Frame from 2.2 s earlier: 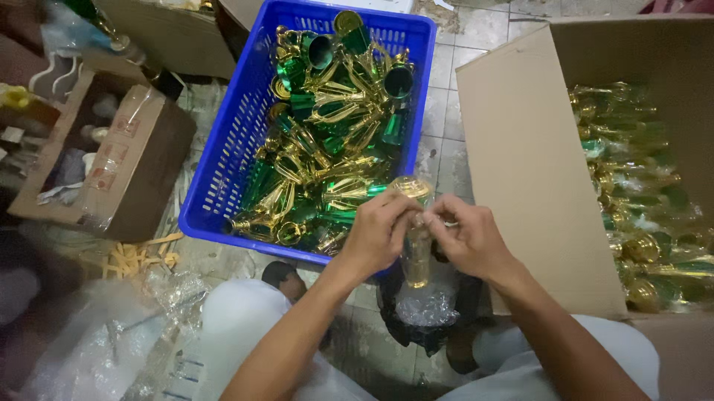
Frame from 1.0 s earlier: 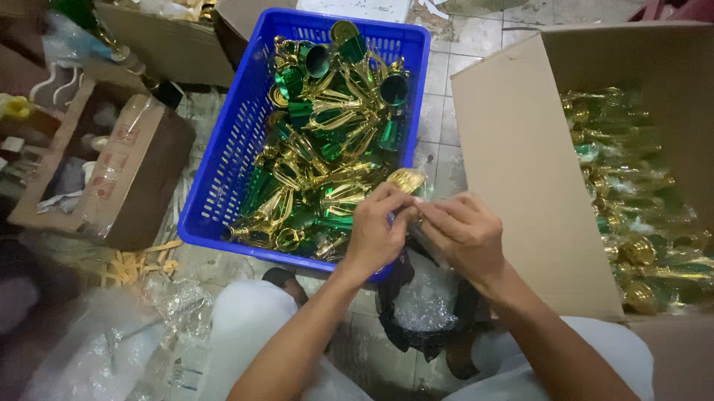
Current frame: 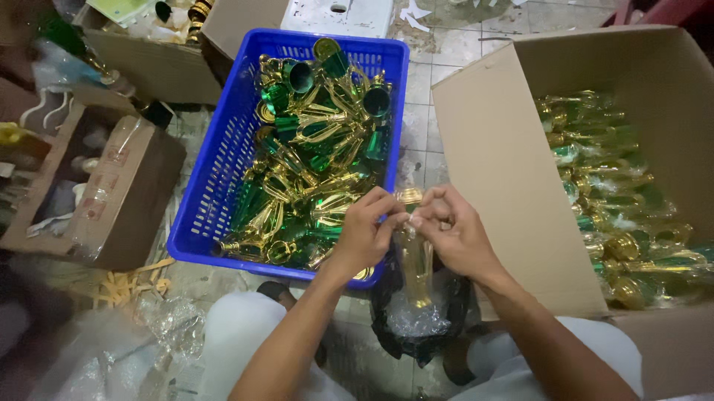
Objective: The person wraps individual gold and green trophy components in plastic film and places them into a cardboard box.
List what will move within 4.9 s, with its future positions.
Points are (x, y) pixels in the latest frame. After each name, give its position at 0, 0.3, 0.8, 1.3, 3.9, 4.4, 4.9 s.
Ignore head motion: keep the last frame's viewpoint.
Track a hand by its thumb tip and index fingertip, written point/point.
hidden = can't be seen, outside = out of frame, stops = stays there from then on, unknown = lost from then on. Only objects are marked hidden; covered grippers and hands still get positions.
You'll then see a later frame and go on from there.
plastic-wrapped gold and green trophy: (415, 247) (409, 243) (419, 224) (410, 234) (493, 264) (495, 253) (605, 225)
right hand: (414, 220)/(420, 203) (401, 242)/(415, 214) (413, 220)/(424, 210) (418, 222)/(433, 235) (456, 270)/(480, 233) (462, 271)/(483, 242) (643, 203)/(642, 204)

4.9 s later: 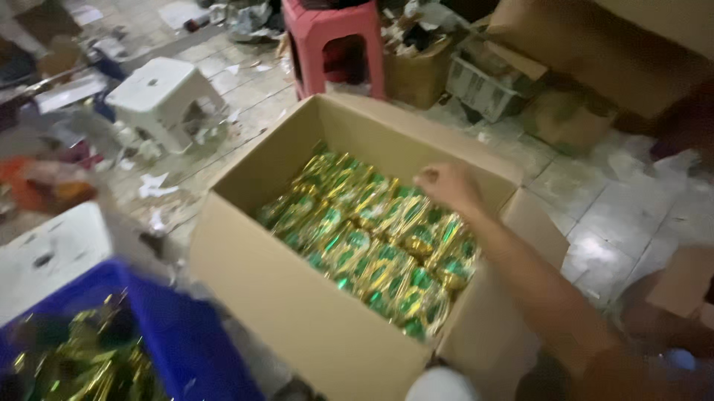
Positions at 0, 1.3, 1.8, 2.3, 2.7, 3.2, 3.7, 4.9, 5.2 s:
clear plastic bag: hidden (354, 364) (302, 340) (283, 308) (277, 313) (281, 331) (278, 334) (312, 326) (286, 326)
right hand: (412, 187)/(417, 184) (354, 354)/(354, 355) (300, 297)/(314, 312) (317, 249)/(321, 278) (309, 260)/(323, 268) (296, 301)/(297, 301) (274, 327)/(276, 322) (267, 395)/(253, 313) (304, 340)/(322, 331)

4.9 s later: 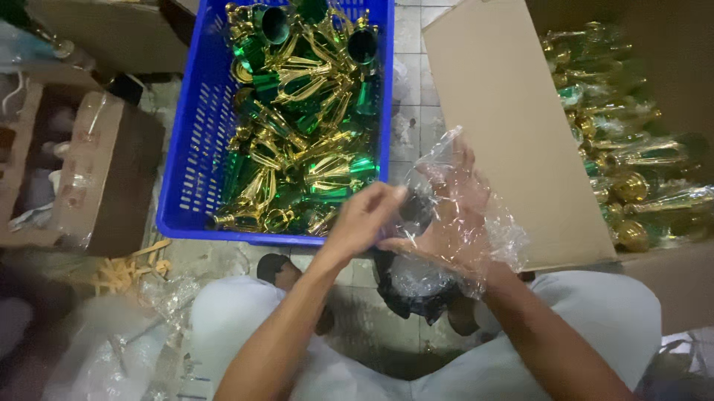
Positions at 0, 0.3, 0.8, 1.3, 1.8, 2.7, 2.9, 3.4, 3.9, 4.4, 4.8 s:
clear plastic bag: (457, 212) (427, 197) (431, 215) (380, 185) (372, 186) (430, 193) (416, 186) (372, 175) (294, 153) (158, 109) (164, 120)
left hand: (400, 191)/(395, 197) (362, 172)/(360, 182) (370, 186)/(383, 187) (296, 156)/(308, 165) (294, 165)/(308, 170) (357, 199)/(372, 190) (350, 189)/(358, 181) (308, 182)/(280, 176) (276, 172)/(276, 172) (142, 155)/(116, 142) (134, 156)/(118, 155)
right hand: (387, 241)/(414, 165) (441, 219)/(449, 222) (465, 200)/(439, 204) (500, 163)/(480, 159) (441, 195)/(426, 179) (487, 141)/(492, 174) (451, 174)/(441, 182) (435, 157)/(424, 172) (324, 152)/(314, 169) (339, 157)/(358, 160) (355, 170)/(385, 160)

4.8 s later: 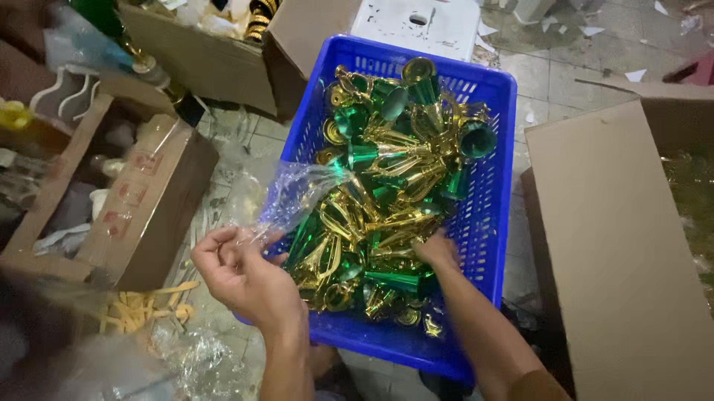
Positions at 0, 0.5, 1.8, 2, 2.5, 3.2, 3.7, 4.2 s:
clear plastic bag: (288, 198) (283, 168) (336, 179) (308, 176) (213, 184) (259, 164) (251, 171) (255, 171)
green trophy cup with gold handles: (404, 244) (397, 254) (409, 271) (387, 263) (327, 241) (345, 236) (346, 239) (354, 241)
left hand: (248, 235)/(232, 232) (259, 219)/(256, 219) (335, 226)/(348, 211) (311, 229)/(320, 208) (227, 223)/(244, 209) (262, 203)/(276, 198) (257, 211)/(271, 206) (259, 211)/(276, 203)
right hand: (412, 239)/(442, 233) (391, 249)/(415, 245) (425, 283)/(439, 210) (409, 298)/(416, 206) (404, 252)/(413, 251) (414, 257)/(419, 256) (407, 251)/(413, 255) (412, 236)/(421, 246)

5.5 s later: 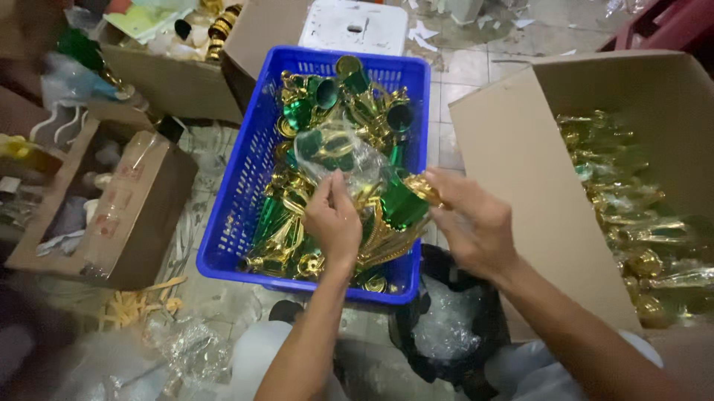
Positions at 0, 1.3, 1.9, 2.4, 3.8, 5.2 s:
clear plastic bag: (340, 154) (392, 146) (392, 200) (370, 205) (393, 199) (461, 186)
green trophy cup with gold handles: (393, 214) (458, 213) (485, 185) (445, 208) (414, 225) (459, 184)
round gold trophy lid: (423, 188) (481, 180) (539, 173) (490, 206) (423, 223) hidden
left hand: (335, 173)/(353, 191) (386, 170)/(396, 180) (427, 215)/(426, 222) (397, 209)/(393, 210) (389, 204)/(391, 201) (446, 223)/(443, 240)
right hand: (426, 206)/(421, 176) (441, 227)/(508, 159) (462, 189)/(563, 168) (428, 220)/(519, 197) (399, 245)/(435, 209) (484, 172)/(514, 172)

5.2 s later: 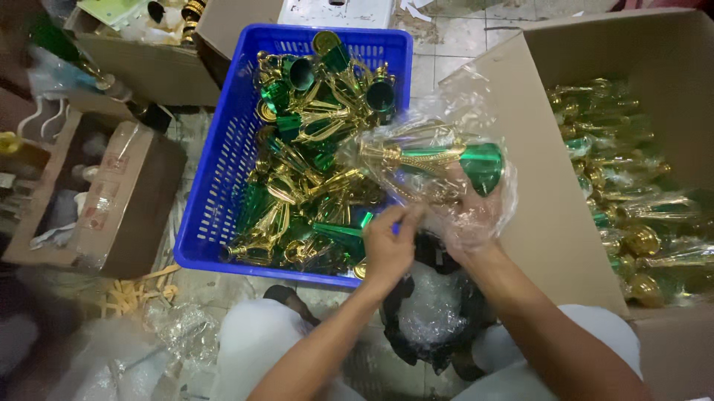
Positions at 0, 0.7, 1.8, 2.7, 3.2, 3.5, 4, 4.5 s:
clear plastic bag: (435, 167) (383, 188) (336, 213) (353, 220) (362, 209) (411, 225) (454, 250) (456, 252)
green trophy cup with gold handles: (435, 165) (398, 193) (328, 220) (337, 227) (364, 220) (406, 239) (448, 261) (450, 265)
round gold trophy lid: hidden (410, 187) (317, 209) (338, 190) (352, 178) (397, 195) (452, 218) (456, 224)
left hand: (419, 207)/(417, 225) (404, 209)/(382, 194) (337, 223)/(342, 226) (342, 202)/(339, 208) (313, 192)/(313, 184) (343, 202)/(348, 199) (396, 238)/(416, 238) (408, 243)/(395, 246)
right hand: (458, 152)/(494, 151) (398, 205)/(419, 176) (352, 229)/(359, 231) (351, 227)/(368, 185) (404, 193)/(422, 222) (473, 206)/(500, 229) (534, 274)/(530, 264) (524, 280)/(529, 280)

